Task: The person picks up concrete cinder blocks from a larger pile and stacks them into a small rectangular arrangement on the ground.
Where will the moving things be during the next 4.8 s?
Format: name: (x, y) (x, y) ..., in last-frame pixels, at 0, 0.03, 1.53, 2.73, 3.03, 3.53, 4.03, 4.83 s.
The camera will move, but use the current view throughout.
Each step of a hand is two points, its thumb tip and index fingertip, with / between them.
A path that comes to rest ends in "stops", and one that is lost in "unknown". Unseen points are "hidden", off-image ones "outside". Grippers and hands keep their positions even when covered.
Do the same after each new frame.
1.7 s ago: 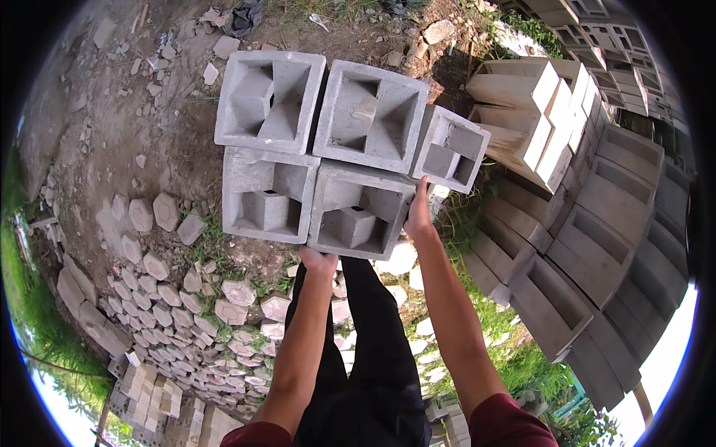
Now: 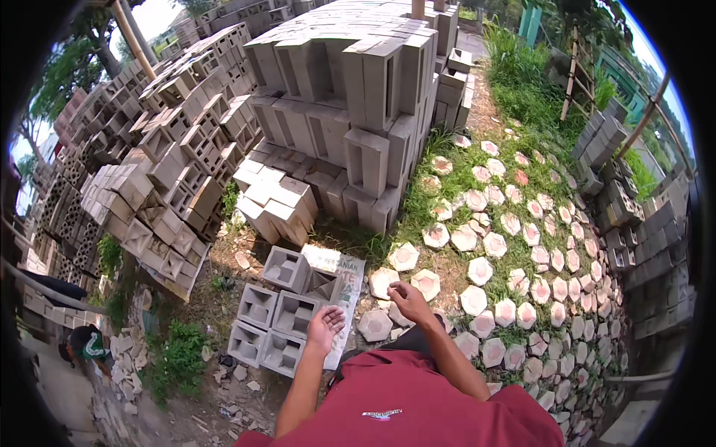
left hand: (323, 308)/(335, 308) (329, 300)/(340, 301) (599, 221)/(599, 229) (634, 216)/(634, 221) (640, 206)/(639, 210) (632, 215)/(631, 219) (616, 243)/(612, 245) (606, 247)/(604, 250)
right hand: (390, 291)/(392, 287) (399, 290)/(401, 285) (605, 266)/(600, 268) (637, 245)/(634, 247) (646, 231)/(643, 234) (642, 234)/(639, 235) (628, 258)/(623, 262) (620, 266)/(615, 271)

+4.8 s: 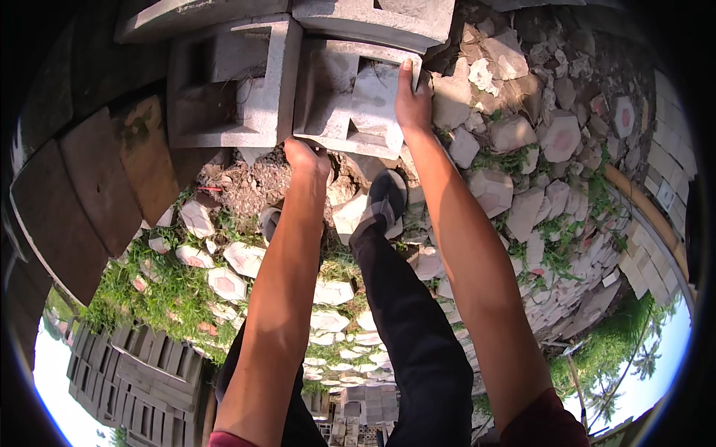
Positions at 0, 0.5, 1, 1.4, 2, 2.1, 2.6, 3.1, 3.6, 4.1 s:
weathered gray square concrete breeze block: (356, 98) (363, 103) (438, 286) outside outside outside outside outside outside outside
left hand: (284, 127)/(296, 119) (297, 133)/(314, 114) (284, 272)/(334, 253) unknown
right hand: (406, 64)/(411, 71) (403, 89)/(417, 86) (501, 283)/(505, 268) outside outside outside outside outside outside outside

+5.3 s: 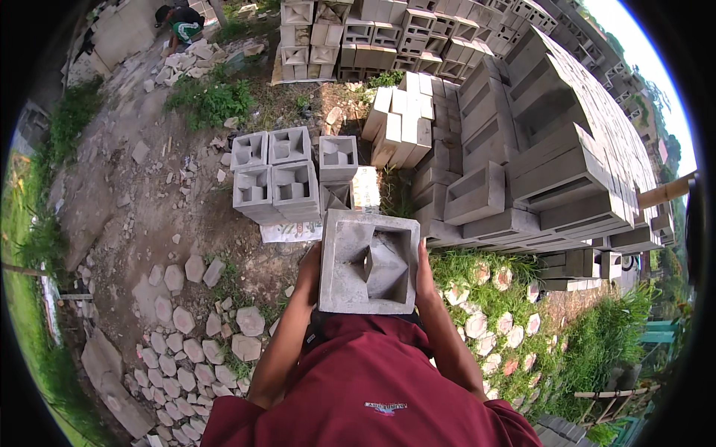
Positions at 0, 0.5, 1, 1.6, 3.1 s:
weathered gray square concrete breeze block: (370, 263) (392, 186) (366, 151) (353, 155) (343, 155)
left hand: (320, 244)/(338, 245) (338, 180)/(348, 181) (327, 142)/(332, 147) (323, 144)/(326, 159) (317, 153)/(321, 159)
right hand: (424, 243)/(403, 241) (414, 166)/(407, 173) (385, 132)/(386, 143) (369, 147)/(373, 152) (356, 148)/(360, 152)

